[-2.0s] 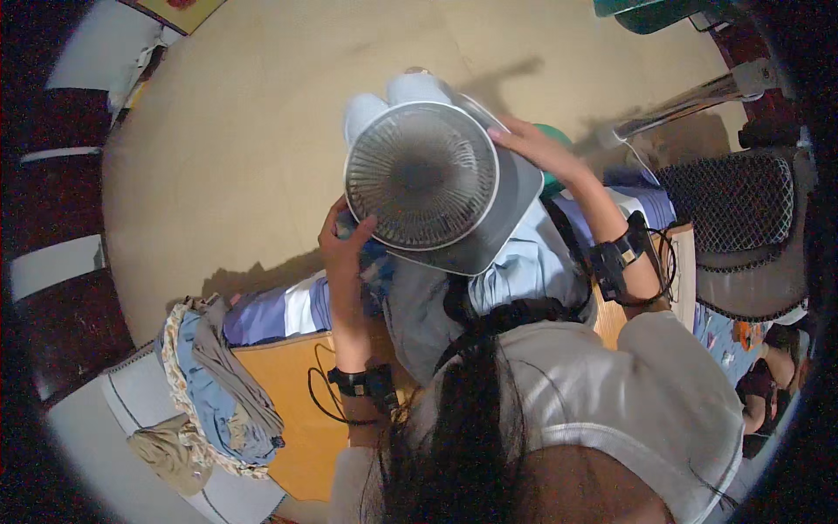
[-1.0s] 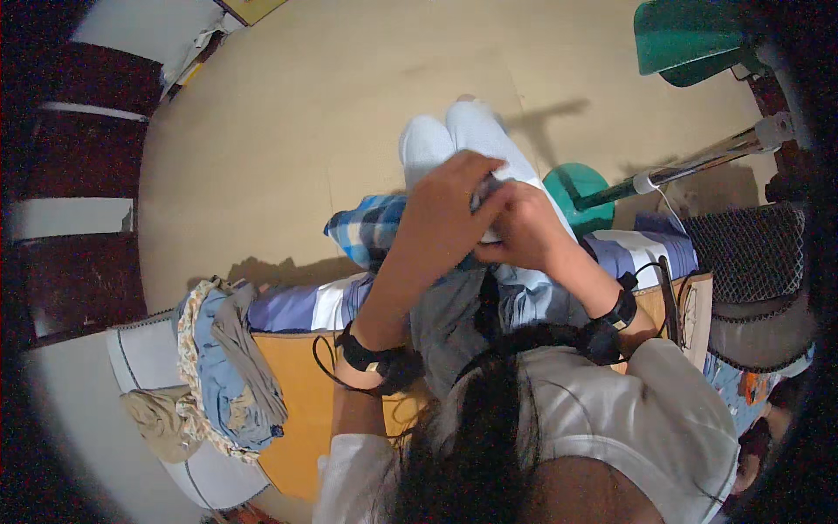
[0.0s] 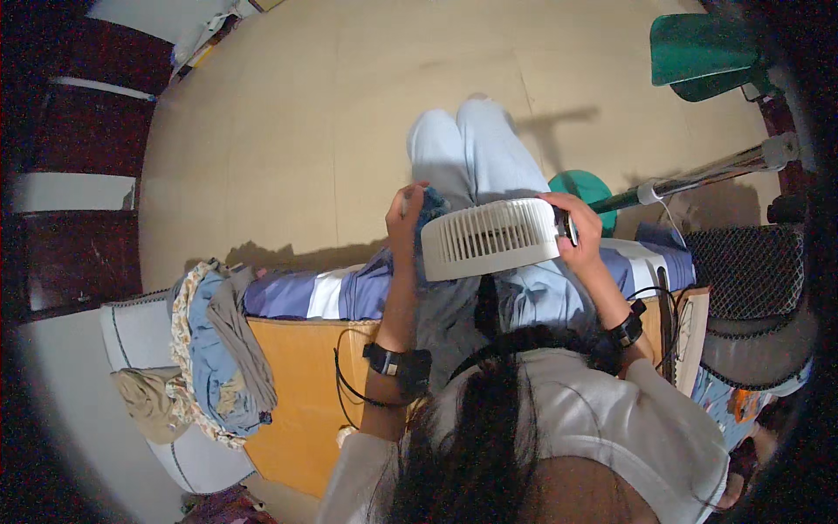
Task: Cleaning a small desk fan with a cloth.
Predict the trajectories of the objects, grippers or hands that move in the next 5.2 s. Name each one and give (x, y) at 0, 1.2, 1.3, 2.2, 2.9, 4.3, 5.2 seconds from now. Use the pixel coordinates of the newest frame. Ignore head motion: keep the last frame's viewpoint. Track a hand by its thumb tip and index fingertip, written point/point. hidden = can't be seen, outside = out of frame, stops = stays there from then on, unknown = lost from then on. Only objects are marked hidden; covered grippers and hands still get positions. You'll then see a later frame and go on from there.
small white and gray desk fan: (492, 238) (494, 225) (498, 227) (471, 254) (500, 303) (501, 291) (501, 293)
blue plaid cloth: (429, 207) (383, 210) (391, 211) (419, 273) (429, 247) (415, 243) (424, 236)
left hand: (416, 188)/(420, 185) (504, 165)/(493, 148) (509, 162)/(499, 145) (463, 163)/(455, 155) (526, 224)/(520, 218) (498, 218)/(494, 215) (512, 237)/(509, 220)
right hand: (551, 236)/(547, 198) (514, 226)/(507, 187) (518, 222)/(511, 185) (510, 262)/(508, 215) (526, 322)/(524, 269) (544, 312)/(538, 262) (544, 322)/(537, 268)

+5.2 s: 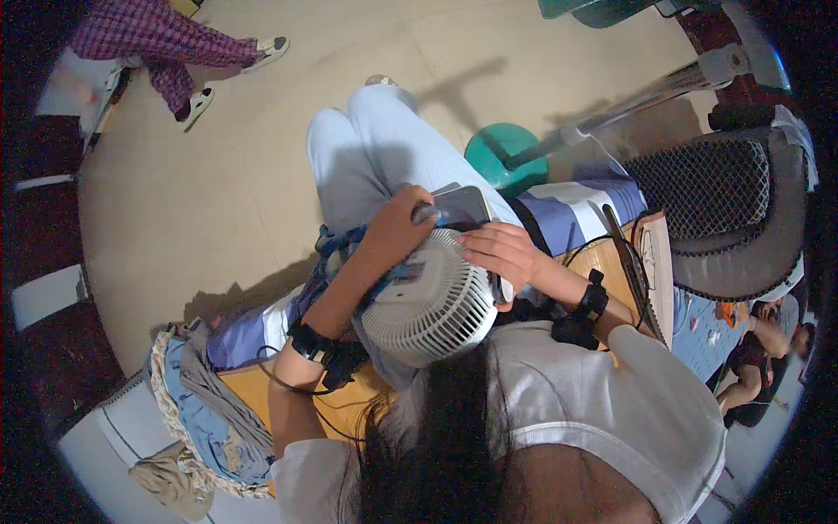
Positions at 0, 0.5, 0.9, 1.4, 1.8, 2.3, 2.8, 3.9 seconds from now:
small white and gray desk fan: (435, 288) (433, 286) (435, 286) (435, 286) (431, 280) (398, 224) (398, 205) (405, 156)
blue plaid cloth: (343, 249) (335, 260) (347, 245) (344, 244) (329, 247) (323, 197) (302, 176) (328, 219)
left hand: (434, 221)/(426, 205) (403, 231)/(394, 215) (440, 214)/(433, 197) (440, 212)/(430, 196) (397, 224)/(391, 212) (344, 184)/(336, 178) (314, 163)/(302, 161) (412, 193)/(405, 181)
right hand: (490, 305)/(466, 251) (490, 303)/(464, 250) (489, 308)/(465, 255) (491, 308)/(465, 252) (485, 292)/(463, 238) (456, 197)/(445, 170) (447, 158)/(443, 147) (446, 122)/(453, 114)

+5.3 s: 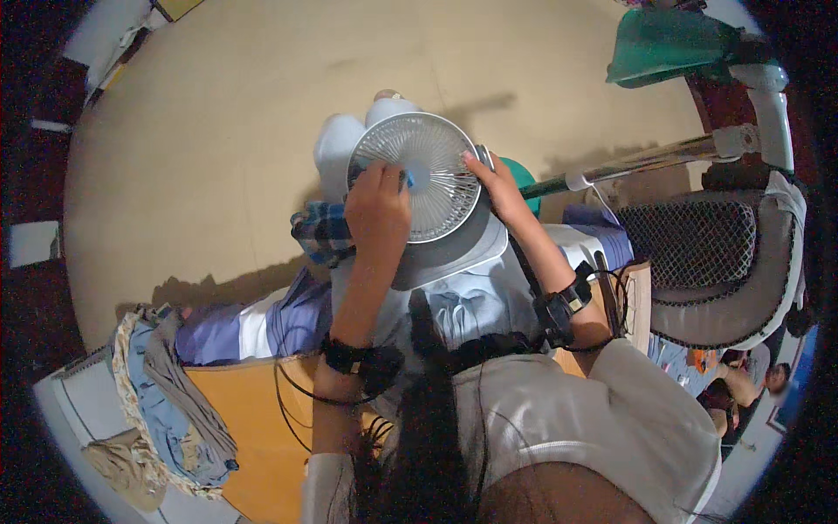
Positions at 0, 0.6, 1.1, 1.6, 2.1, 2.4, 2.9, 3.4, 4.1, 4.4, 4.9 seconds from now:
small white and gray desk fan: (422, 183) (416, 189) (422, 195) (438, 217) (439, 219) (437, 216) (433, 195) (428, 198) stops
blue plaid cloth: (323, 232) (326, 233) (338, 245) (334, 249) (335, 248) (332, 249) (342, 246) (344, 251) (340, 241) stops
left hand: (400, 188)/(395, 169) (399, 214)/(394, 194) (449, 216)/(429, 197) (434, 211)/(423, 195) (431, 214)/(426, 203) (428, 210)/(422, 200) (449, 214)/(442, 205) (442, 222)/(444, 215) (443, 216)/(442, 207) (444, 217)/(443, 207) (443, 222)/(441, 220)
right hand: (470, 153)/(463, 161) (471, 154)/(461, 164) (480, 166)/(472, 166) (464, 189)/(471, 175) (463, 191)/(473, 170) (468, 186)/(476, 173) stops

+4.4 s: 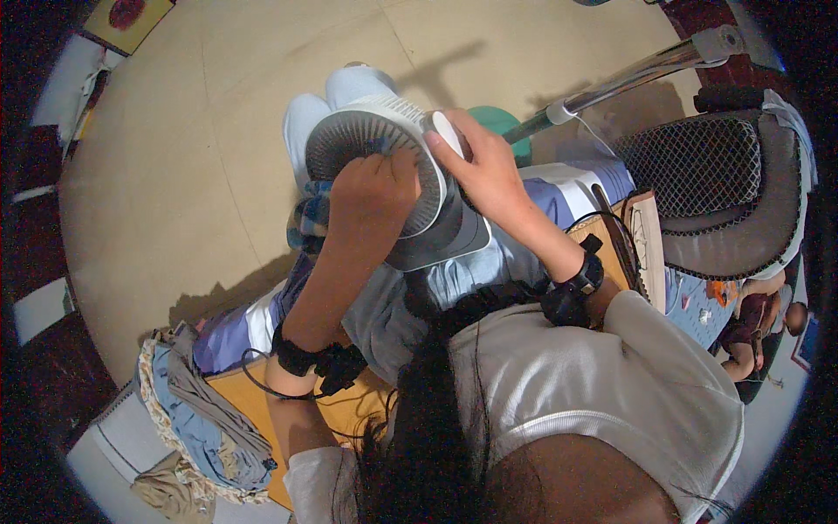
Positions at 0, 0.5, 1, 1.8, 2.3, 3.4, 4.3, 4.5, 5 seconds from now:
small white and gray desk fan: (388, 149) (386, 153) (383, 151) (379, 147) (403, 157) (394, 160) (399, 158) (393, 163) (393, 164)
blue plaid cloth: (310, 220) (314, 221) (315, 217) (314, 215) (295, 216) (294, 232) (291, 236) stops
left hand: (412, 173)/(407, 163) (411, 177)/(408, 176) (425, 169)/(412, 176) (413, 173)/(412, 171) (366, 187)/(353, 187) (343, 199)/(342, 196) (353, 198)/(345, 197) (355, 203)/(340, 198) (347, 209)/(335, 211)
right hand: (430, 138)/(439, 123) (434, 138)/(442, 126) (435, 138)/(447, 131) (437, 132)/(445, 116) (462, 116)/(454, 114) (455, 132)/(444, 115) (380, 193)/(375, 179) (367, 193)/(362, 182) (363, 196)/(357, 188)

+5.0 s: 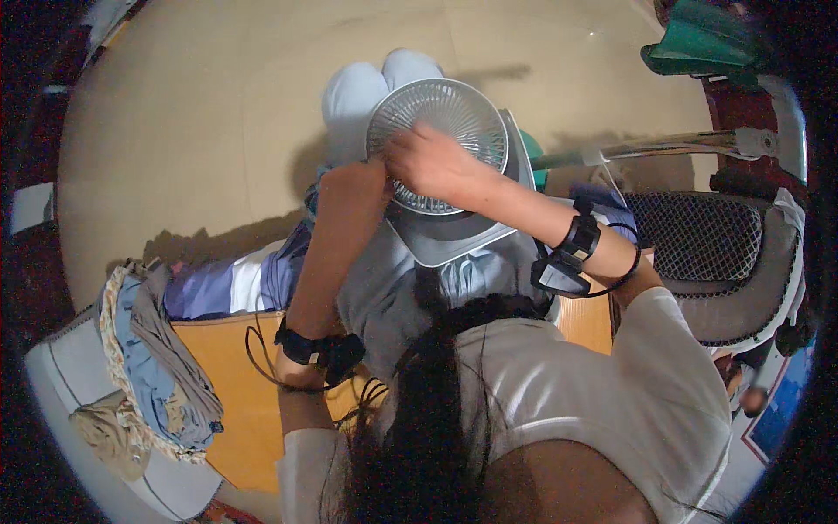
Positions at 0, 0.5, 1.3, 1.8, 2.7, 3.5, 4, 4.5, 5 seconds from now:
small white and gray desk fan: (443, 155) (443, 157) (441, 156) (446, 154) (434, 160) (428, 162) stops
blue plaid cloth: (314, 196) (362, 221) (311, 213) (314, 196) (368, 210) (354, 221) (350, 186) (362, 188) (332, 184)
left hand: (384, 184)/(371, 183) (371, 183)/(360, 182) (373, 177)/(366, 174) (378, 180)/(377, 177) (367, 182)/(363, 173) (364, 188)/(352, 178) (350, 153)/(333, 152) (383, 109)/(370, 115) (421, 175)/(406, 179)
right hand: (405, 176)/(400, 167) (413, 172)/(402, 161) (422, 170)/(418, 154) (402, 178)/(400, 150) (387, 209)/(373, 156) (385, 216)/(373, 161) (442, 152)/(461, 99) (446, 148)/(462, 99) (450, 144)/(458, 100)

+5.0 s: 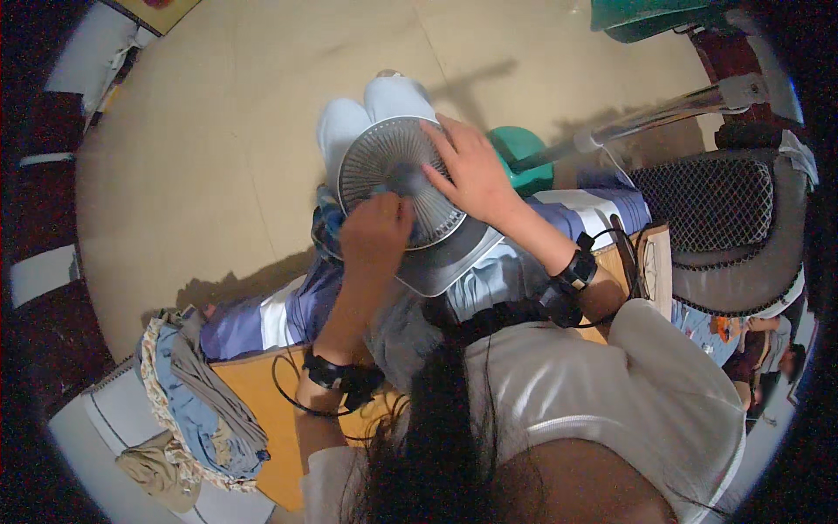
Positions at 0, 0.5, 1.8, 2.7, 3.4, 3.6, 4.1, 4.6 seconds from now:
small white and gray desk fan: (409, 189) (408, 188) (418, 201) (415, 218) stops
blue plaid cloth: (327, 225) (321, 232) (332, 231) (339, 251) (337, 248) (335, 249) (333, 250) (342, 246)
left hand: (408, 202)/(396, 208) (361, 157)/(348, 148) (428, 202)/(411, 181) (422, 238)/(420, 222) (422, 229)/(417, 222) (428, 228)/(423, 222) (421, 231)/(416, 227) (419, 240)/(416, 233)
right hand: (431, 166)/(429, 122) (433, 162)/(436, 117) (445, 160)/(437, 156) (452, 207)/(441, 160) (447, 202)/(438, 161) (448, 204)/(439, 163) (440, 202)/(431, 159) (457, 190)/(448, 158)

